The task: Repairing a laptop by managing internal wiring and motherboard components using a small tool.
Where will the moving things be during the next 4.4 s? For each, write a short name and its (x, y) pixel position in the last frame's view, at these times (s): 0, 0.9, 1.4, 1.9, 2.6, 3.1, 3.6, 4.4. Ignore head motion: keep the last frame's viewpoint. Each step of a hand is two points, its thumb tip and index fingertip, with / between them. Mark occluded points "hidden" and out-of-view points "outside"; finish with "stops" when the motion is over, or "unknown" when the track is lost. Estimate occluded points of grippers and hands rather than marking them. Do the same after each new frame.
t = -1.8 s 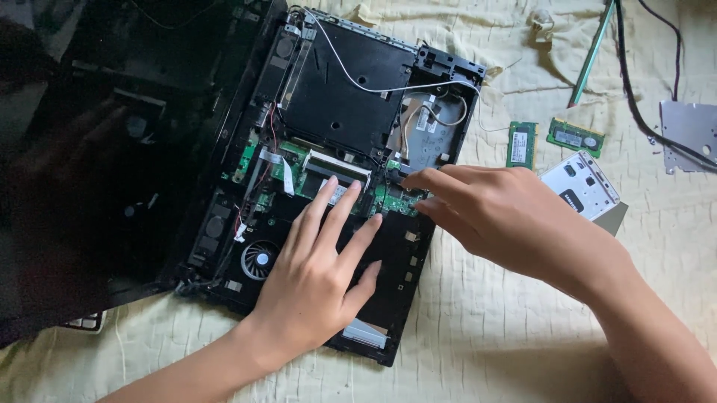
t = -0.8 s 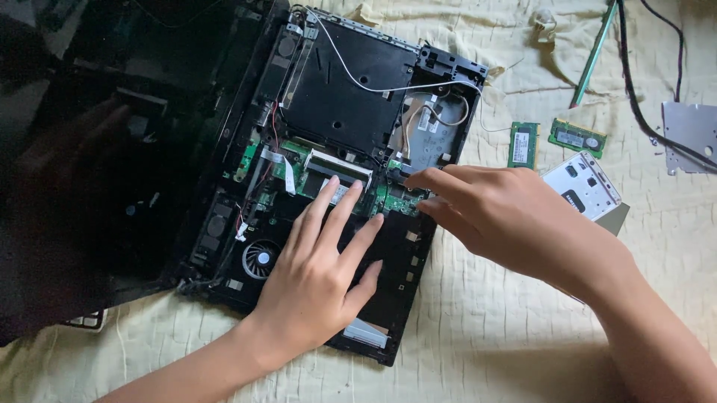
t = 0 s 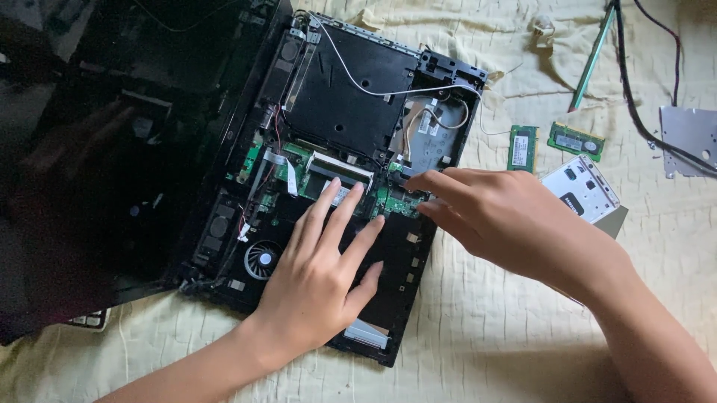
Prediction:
right hand: (425, 218)/(410, 188) (425, 213)/(409, 187) (425, 217)/(408, 186) (436, 199)/(425, 172) (383, 161)/(368, 141) (384, 159)/(373, 134) (383, 170)/(381, 153) (384, 162)/(378, 141)

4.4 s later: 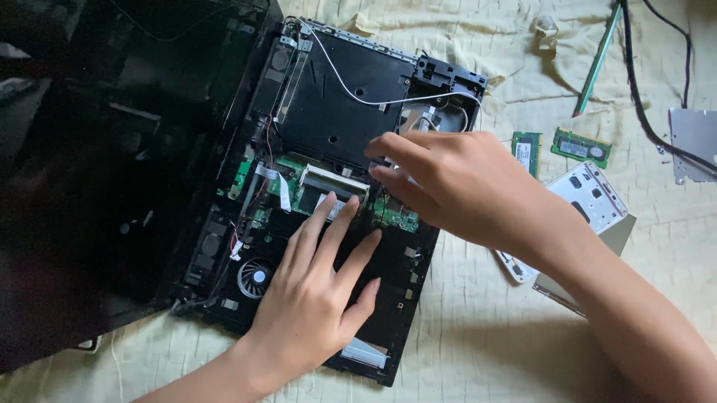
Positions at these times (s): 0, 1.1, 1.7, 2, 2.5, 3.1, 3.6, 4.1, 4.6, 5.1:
right hand: (378, 178)/(371, 155) (394, 180)/(364, 149) (389, 175)/(361, 146) (386, 176)/(363, 151) (379, 172)/(373, 160) (380, 175)/(381, 174) (394, 177)/(362, 150) (378, 180)/(371, 160) stops

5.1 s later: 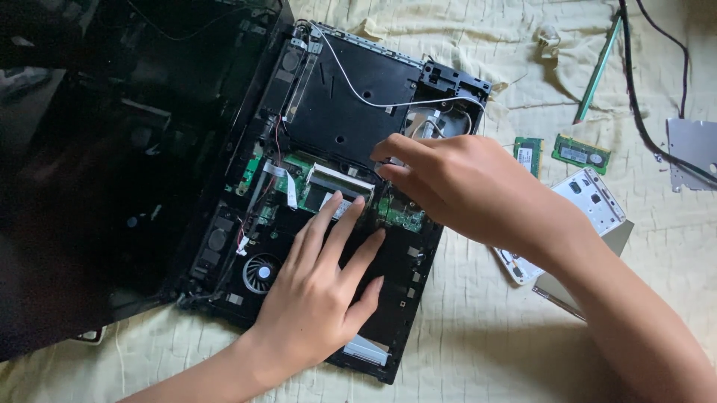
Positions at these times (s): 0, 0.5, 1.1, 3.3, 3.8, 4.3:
right hand: (386, 181)/(376, 162) (396, 178)/(370, 152) (392, 163)/(369, 138) (382, 160)/(372, 156) (377, 155)/(365, 151) (378, 152)/(364, 144)

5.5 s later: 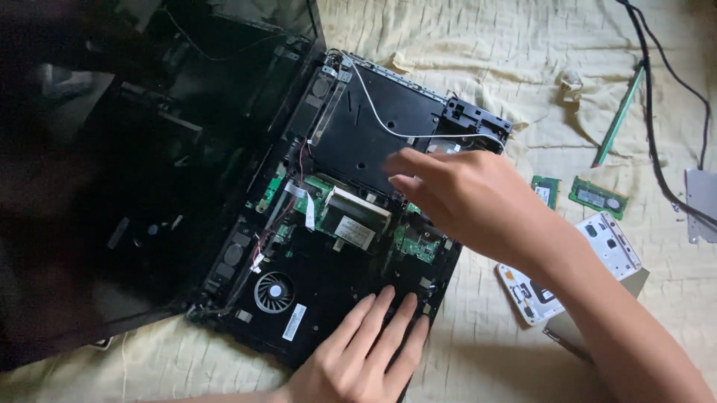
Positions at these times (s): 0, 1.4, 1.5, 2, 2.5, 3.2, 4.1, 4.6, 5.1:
small white screwdriver: hidden (434, 157) (464, 161) (568, 139) (641, 118) (634, 123) (626, 132) (622, 138) (617, 143)
left hand: (409, 351)/(423, 326) (418, 386)/(425, 315) stops
right hand: (396, 185)/(383, 169) (422, 172)/(409, 148) (433, 167)/(418, 138) (526, 148)/(516, 109) (596, 122)/(603, 68) (591, 124)/(590, 80) (584, 137)/(575, 92) (579, 143)/(572, 102) (576, 151)/(564, 107)

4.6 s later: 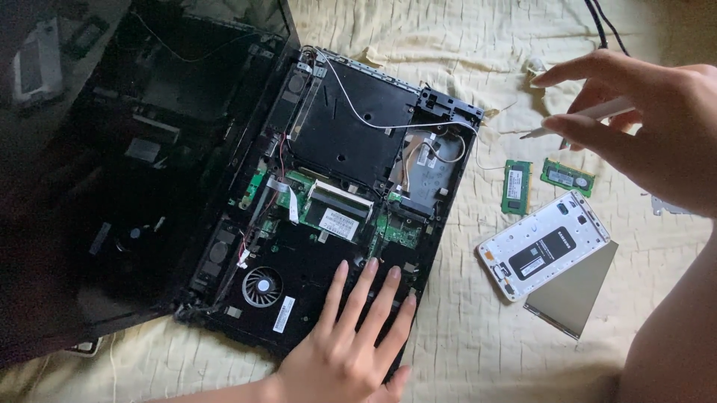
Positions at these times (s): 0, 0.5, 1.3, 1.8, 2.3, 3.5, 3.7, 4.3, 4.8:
small white screwdriver: (583, 116) (578, 122) (576, 125) (577, 126) (568, 126) (557, 138) (542, 138) hidden hidden
left hand: (413, 370)/(415, 301) (411, 369)/(414, 302) (413, 369)/(415, 301) (414, 370)/(414, 301) (412, 371)/(414, 301) (409, 369)/(414, 302) (412, 371)/(414, 301) (411, 361)/(415, 300) (405, 318)/(413, 296)
right hand: (545, 124)/(536, 86) (543, 131)/(529, 92) (543, 138)/(531, 99) (540, 140)/(531, 100) (539, 136)/(526, 101) (526, 139)/(513, 111) (511, 134)/(498, 116) (346, 152)/(328, 122) (331, 145)/(332, 138)

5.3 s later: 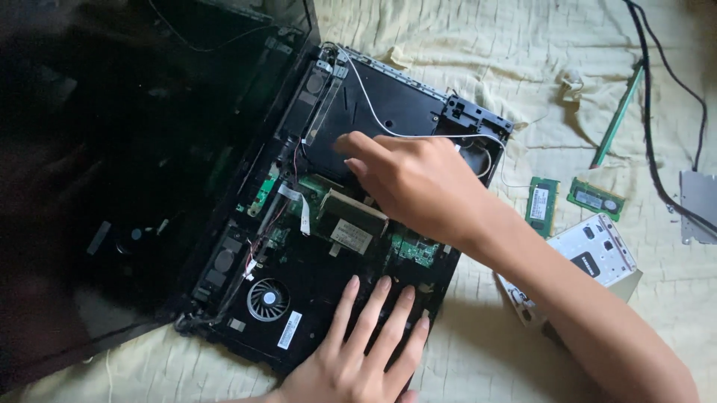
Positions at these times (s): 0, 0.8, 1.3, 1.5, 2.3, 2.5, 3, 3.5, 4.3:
left hand: (424, 397)/(424, 321) (426, 398)/(424, 322) (430, 397)/(425, 321) (427, 400)/(426, 321) (426, 401)/(425, 321) (424, 393)/(423, 323) (422, 389)/(425, 321) (417, 378)/(424, 322) (416, 378)/(423, 322)
right hand: (355, 164)/(345, 149) (358, 160)/(348, 150) (347, 159)/(340, 148) (358, 158)/(339, 135) (357, 159)/(347, 136) (351, 162)/(343, 136) (350, 161)/(351, 147) (352, 160)/(353, 143) (356, 160)/(346, 141)

